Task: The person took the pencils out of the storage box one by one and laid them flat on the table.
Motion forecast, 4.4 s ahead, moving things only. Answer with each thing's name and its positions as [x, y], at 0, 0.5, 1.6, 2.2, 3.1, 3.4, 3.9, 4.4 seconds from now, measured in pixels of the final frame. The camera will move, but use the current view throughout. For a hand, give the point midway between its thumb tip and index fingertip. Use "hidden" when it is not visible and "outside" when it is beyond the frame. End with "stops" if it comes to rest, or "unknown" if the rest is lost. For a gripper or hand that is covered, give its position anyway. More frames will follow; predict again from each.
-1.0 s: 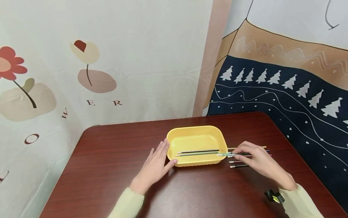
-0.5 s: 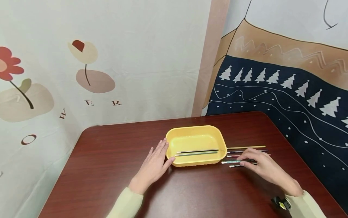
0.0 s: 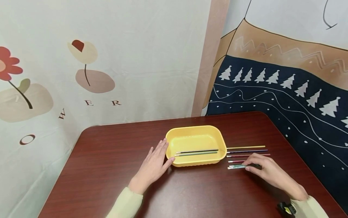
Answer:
right hand: [240, 168] [243, 170] [243, 172] [242, 172] [244, 167] [241, 162] [225, 156] [204, 151]

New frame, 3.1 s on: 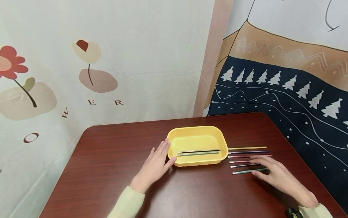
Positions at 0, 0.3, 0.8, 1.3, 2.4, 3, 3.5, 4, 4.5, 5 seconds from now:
right hand: [245, 167] [243, 163] [226, 156] [206, 151] [187, 145] [186, 151] [186, 154] [187, 155] [187, 154] [187, 152]

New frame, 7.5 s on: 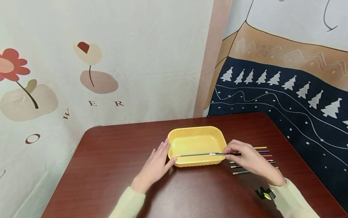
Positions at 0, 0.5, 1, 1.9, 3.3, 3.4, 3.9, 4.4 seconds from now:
dark green pencil with white eraser: [234, 154] [242, 160] [249, 165] [258, 174] stops
right hand: [220, 157] [228, 162] [236, 167] [244, 176] [243, 178] [243, 178] [243, 177] [245, 176]

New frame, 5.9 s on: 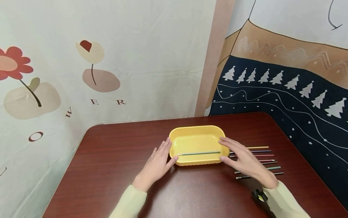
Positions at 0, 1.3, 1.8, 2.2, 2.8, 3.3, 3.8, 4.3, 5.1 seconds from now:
teal pencil with white eraser: [199, 154] [199, 154] [199, 154] [199, 154] [199, 153] [201, 149] [204, 145] [208, 145] [221, 147]
right hand: [215, 151] [186, 148] [185, 152] [186, 155] [188, 156] [188, 151] [191, 147] [196, 147] [210, 150]

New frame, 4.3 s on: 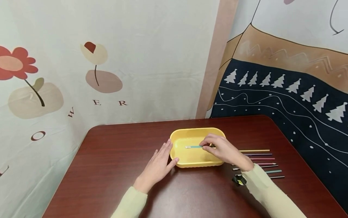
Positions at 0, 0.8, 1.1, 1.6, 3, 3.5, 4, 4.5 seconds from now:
teal pencil with white eraser: [209, 147] [222, 150] [230, 152] [240, 157] [263, 179] [266, 184] stops
right hand: [197, 149] [211, 152] [218, 154] [228, 158] [251, 181] [254, 186] stops

